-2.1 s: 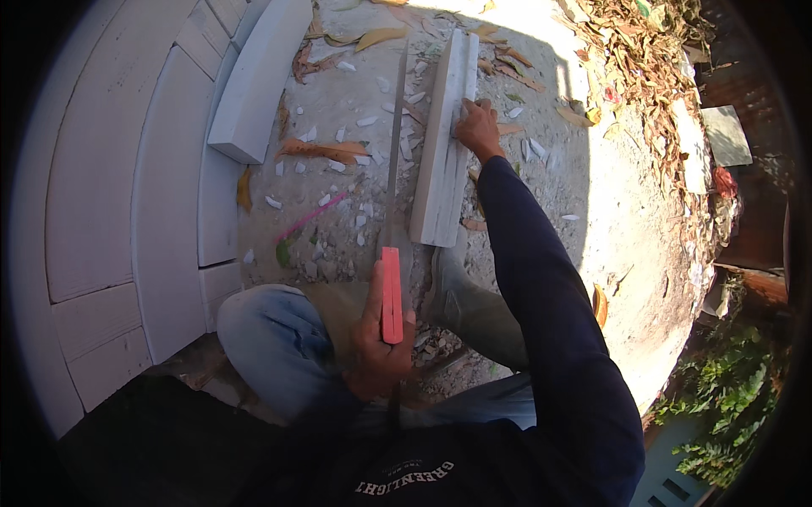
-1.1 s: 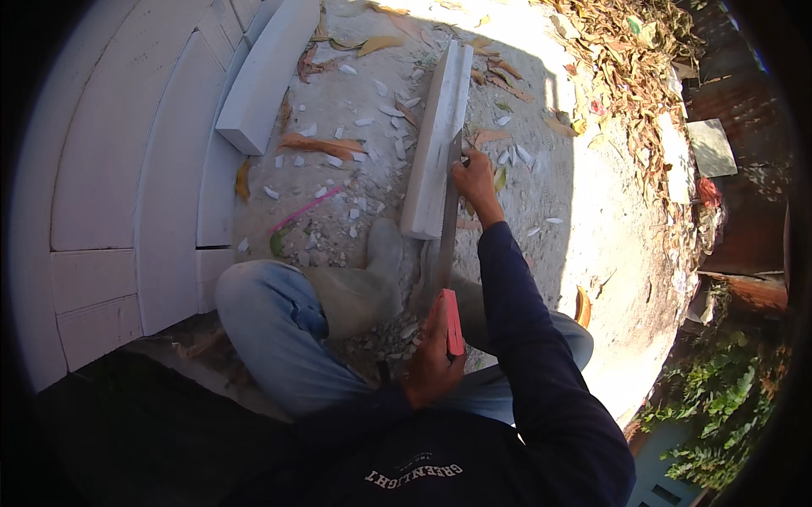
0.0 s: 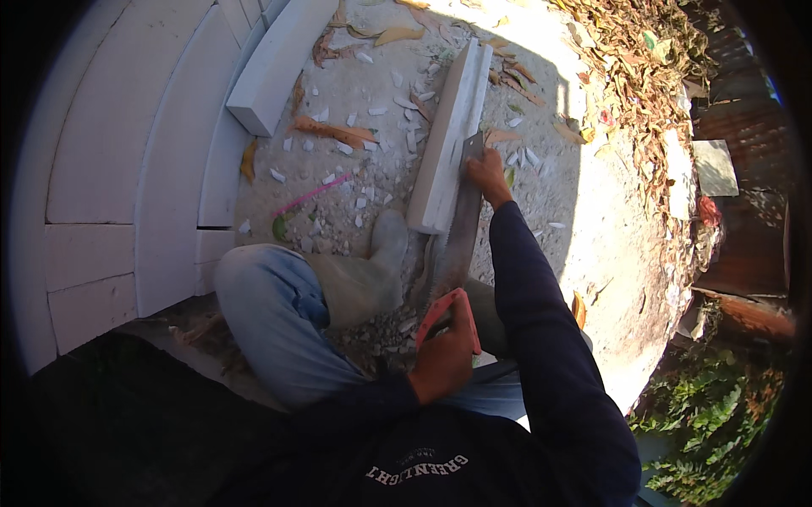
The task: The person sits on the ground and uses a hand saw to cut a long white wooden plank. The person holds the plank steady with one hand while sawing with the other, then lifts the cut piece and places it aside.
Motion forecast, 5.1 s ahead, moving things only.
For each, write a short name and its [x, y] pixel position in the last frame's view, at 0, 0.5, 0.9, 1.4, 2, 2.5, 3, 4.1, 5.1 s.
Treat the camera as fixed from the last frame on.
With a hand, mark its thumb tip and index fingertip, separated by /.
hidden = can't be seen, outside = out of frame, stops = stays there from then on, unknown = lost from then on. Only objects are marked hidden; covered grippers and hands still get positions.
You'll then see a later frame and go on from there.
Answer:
hand saw with red handle: [454, 289] [443, 303] [427, 304] [417, 304] [410, 292] [388, 286] [415, 314] [449, 330] [448, 306]
left hand: [467, 349]/[455, 295] [457, 362]/[448, 315] [428, 355]/[415, 311] [415, 353]/[405, 308] [416, 343]/[409, 301] [382, 329]/[380, 309] [423, 360]/[412, 319] [469, 390]/[452, 339] [461, 355]/[448, 312]
right hand: [471, 158]/[476, 160] [474, 164]/[477, 173] [506, 195]/[491, 205] [424, 205]/[447, 197] [425, 212]/[444, 187] [418, 194]/[442, 170] [442, 197]/[451, 183] [456, 197]/[463, 194] [474, 179]/[480, 174]

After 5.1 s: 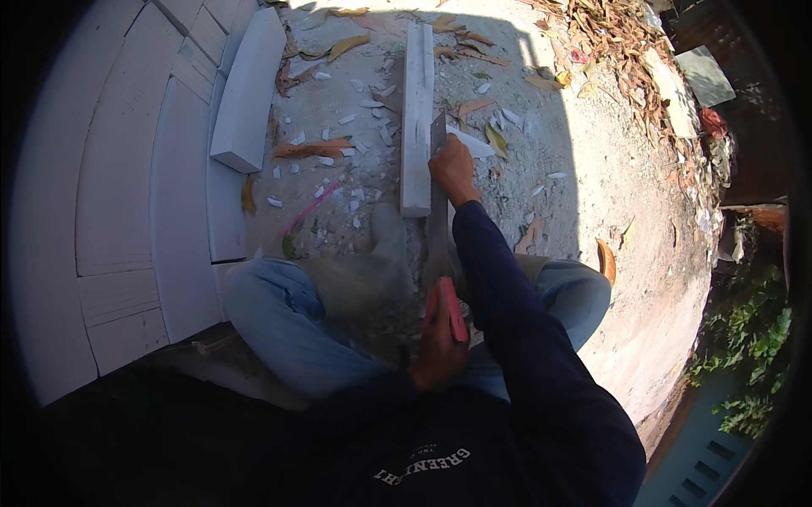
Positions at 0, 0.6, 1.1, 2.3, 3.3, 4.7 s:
hand saw with red handle: [444, 279] [433, 288] [387, 283] [370, 277] [410, 299] [426, 275]
left hand: [465, 324]/[440, 284] [453, 332]/[428, 294] [396, 328]/[381, 283] [359, 325]/[364, 292] [427, 351]/[403, 305] [446, 318]/[423, 279]
right hand: [439, 153]/[445, 147] [430, 161]/[432, 154] [400, 167]/[411, 153] [384, 162]/[387, 159] [412, 175]/[417, 162] [427, 161]/[428, 152]

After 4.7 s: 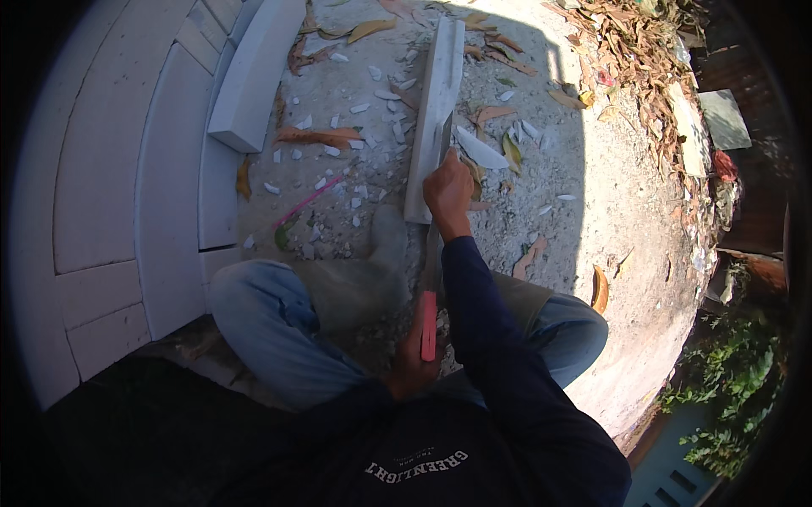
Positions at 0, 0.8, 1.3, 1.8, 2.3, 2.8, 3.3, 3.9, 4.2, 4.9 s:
hand saw with red handle: [429, 293] [450, 259] [450, 259] [459, 267] [453, 269] [463, 271] [459, 284] [454, 285] [456, 285] [378, 242]
left hand: [444, 340]/[425, 298] [467, 305]/[447, 259] [461, 311]/[442, 260] [475, 323]/[454, 270] [465, 326]/[448, 276] [478, 329]/[458, 280] [470, 350]/[451, 296] [467, 351]/[447, 295] [475, 349]/[448, 297] [394, 301]/[368, 256]
right hand: [445, 169]/[447, 159] [455, 139]/[459, 137] [457, 140]/[460, 138] [459, 144]/[465, 142] [457, 146]/[463, 146] [458, 146]/[465, 145] [462, 154]/[468, 156] [459, 156]/[468, 161] [458, 155]/[467, 159] [447, 130]/[458, 124]

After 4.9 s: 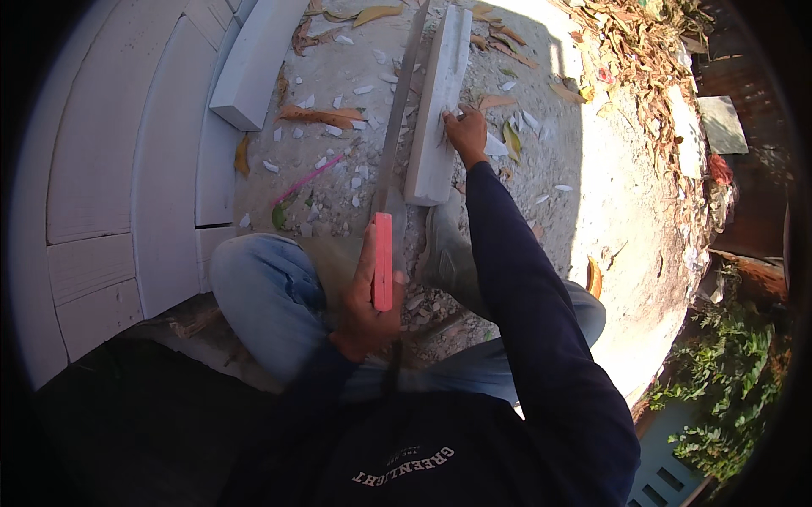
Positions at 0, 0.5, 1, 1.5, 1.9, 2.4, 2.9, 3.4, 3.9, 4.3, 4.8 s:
hand saw with red handle: [383, 215] [382, 216] [399, 245] [407, 258] [409, 246] [411, 274] [426, 256] [448, 228] [449, 239] [454, 239] [434, 251]
left hand: [398, 276]/[373, 228] [392, 269]/[371, 222] [406, 301]/[390, 255] [416, 308]/[405, 265] [418, 296]/[409, 254] [417, 322]/[408, 274] [450, 324]/[438, 264] [476, 296]/[464, 235] [482, 304]/[467, 249] [487, 305]/[471, 252] [466, 317]/[456, 264]
right hand: [448, 114]/[460, 109] [441, 116]/[449, 108] [495, 114]/[507, 115] [424, 164]/[436, 143] [422, 154]/[427, 147] [430, 173]/[438, 161] [450, 157]/[459, 148] [462, 136]/[471, 124] [456, 145]/[466, 131] [456, 144]/[464, 133] [447, 154]/[456, 141]

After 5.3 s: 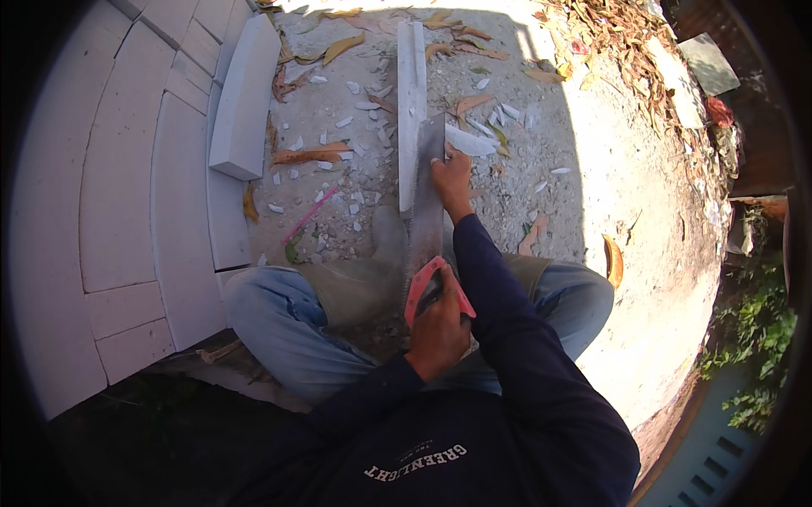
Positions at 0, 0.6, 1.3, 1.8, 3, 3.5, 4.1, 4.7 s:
hand saw with red handle: [429, 257] [444, 271] [433, 287] [441, 303] [353, 207] [384, 220] [418, 187] [425, 269]
left hand: [466, 314]/[439, 262] [472, 325]/[442, 281] [450, 325]/[424, 293] [456, 344]/[431, 305] [364, 268]/[340, 218] [393, 271]/[374, 224] [421, 219]/[414, 185] [438, 312]/[418, 274]
right hand: [437, 159]/[449, 141] [437, 166]/[440, 140] [428, 187]/[434, 152] [430, 193]/[436, 163] [401, 212]/[439, 199] [412, 197]/[438, 187] [443, 219]/[445, 221] [469, 215]/[457, 213]

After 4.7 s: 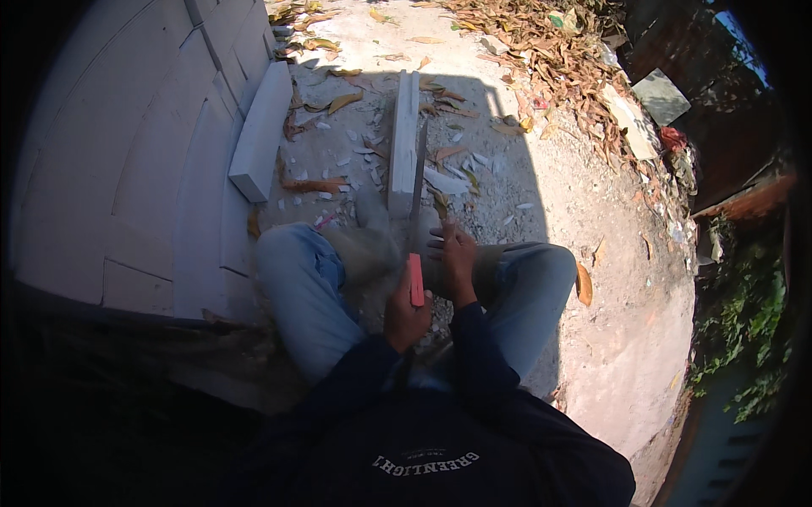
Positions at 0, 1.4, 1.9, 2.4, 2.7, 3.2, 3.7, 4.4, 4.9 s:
hand saw with red handle: [415, 256] [411, 252] [417, 232] [415, 219] [405, 259] [410, 261] [403, 265] [414, 218] [413, 219]
left hand: [427, 295]/[409, 261] [419, 280]/[407, 252] [424, 266]/[410, 237] [423, 250]/[411, 223] [413, 279]/[401, 249] [419, 283]/[405, 248] [409, 292]/[398, 257] [420, 252]/[409, 220] [423, 252]/[409, 220]
right hand: [448, 218]/[438, 225] [412, 211]/[416, 194] [417, 196]/[417, 187] [415, 186]/[417, 176] [411, 211]/[414, 198] [415, 206]/[418, 197] [411, 212]/[413, 208] [413, 181]/[416, 178] [419, 178]/[420, 177]

